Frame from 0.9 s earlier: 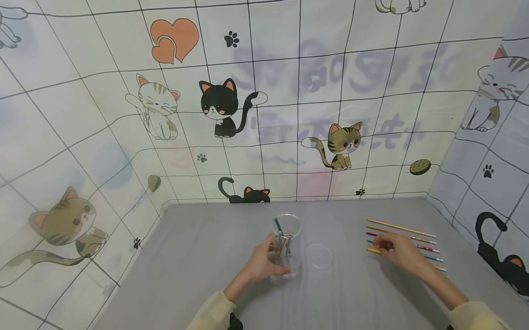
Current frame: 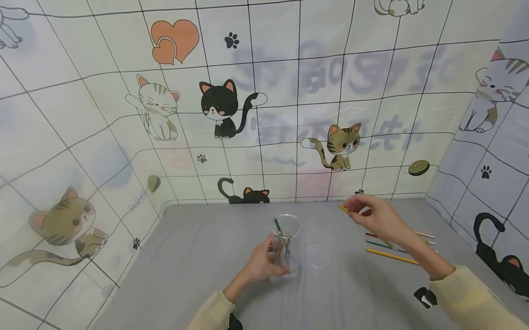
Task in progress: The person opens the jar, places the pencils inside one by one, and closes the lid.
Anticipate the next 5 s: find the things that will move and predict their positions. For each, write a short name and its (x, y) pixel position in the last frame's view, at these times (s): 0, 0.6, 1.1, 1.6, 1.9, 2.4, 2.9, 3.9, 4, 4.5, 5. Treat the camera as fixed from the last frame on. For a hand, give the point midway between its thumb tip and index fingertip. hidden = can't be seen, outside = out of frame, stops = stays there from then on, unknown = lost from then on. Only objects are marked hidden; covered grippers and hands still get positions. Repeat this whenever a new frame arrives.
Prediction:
dark gold pencil: (366, 227) (331, 206) (303, 195) (287, 196) (287, 205) (289, 217) (287, 228) (286, 240) stops
right hand: (350, 212) (319, 191) (297, 179) (286, 178) (285, 188) (286, 202) (285, 210) (307, 207) (313, 207) (331, 213) (351, 223)

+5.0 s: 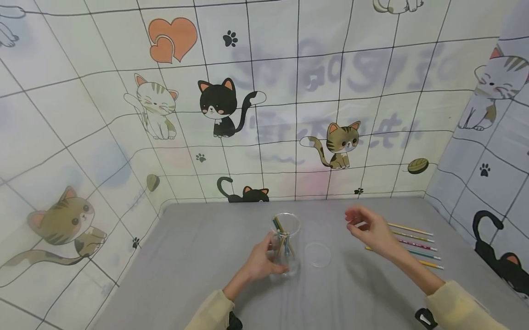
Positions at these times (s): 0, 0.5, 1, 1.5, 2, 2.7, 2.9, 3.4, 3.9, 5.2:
bright yellow pencil: (404, 258) (404, 258) (404, 258) (404, 258) (404, 258) (404, 258) (404, 258) (404, 258) (404, 251) (385, 233)
right hand: (350, 221) (361, 225) (369, 229) (374, 236) (379, 244) (377, 248) (376, 249) (377, 249) (376, 252) (366, 216)

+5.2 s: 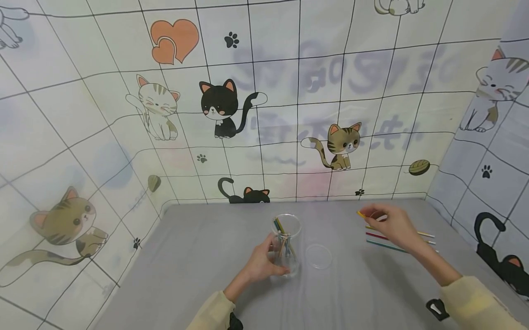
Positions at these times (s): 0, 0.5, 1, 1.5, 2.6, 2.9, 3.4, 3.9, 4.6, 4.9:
bright yellow pencil: (387, 234) (368, 221) (349, 207) (323, 194) (287, 190) (286, 196) (286, 209) (286, 213) (285, 239) (285, 239)
right hand: (367, 218) (351, 204) (335, 190) (314, 176) (283, 168) (281, 174) (282, 186) (283, 193) (287, 197) (294, 197)

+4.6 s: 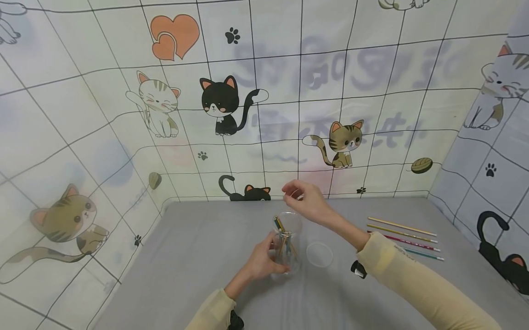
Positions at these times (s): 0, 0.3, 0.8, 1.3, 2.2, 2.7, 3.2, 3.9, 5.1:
right hand: (288, 195) (295, 195) (306, 198) (323, 202) (362, 214) (375, 223) (378, 232) (378, 236) (378, 239)

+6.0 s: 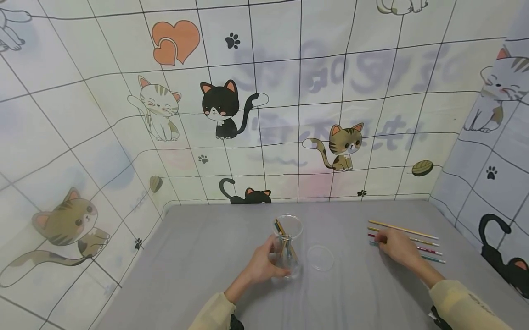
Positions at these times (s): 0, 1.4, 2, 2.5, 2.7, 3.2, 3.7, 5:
teal pencil: (407, 252) (393, 230) (386, 224) (369, 214) (362, 211) (341, 201) (326, 193) (290, 203)
right hand: (382, 245) (375, 215) (369, 206) (358, 198) (353, 194) (334, 181) (321, 173) (285, 184)

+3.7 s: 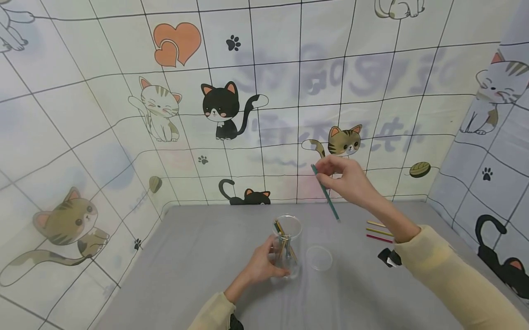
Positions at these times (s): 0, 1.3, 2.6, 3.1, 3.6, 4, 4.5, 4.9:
teal pencil: (326, 193) (289, 203) (291, 238) stops
right hand: (320, 173) (285, 184) (294, 199) (328, 199) (346, 208) (356, 212) (366, 218) (373, 224)

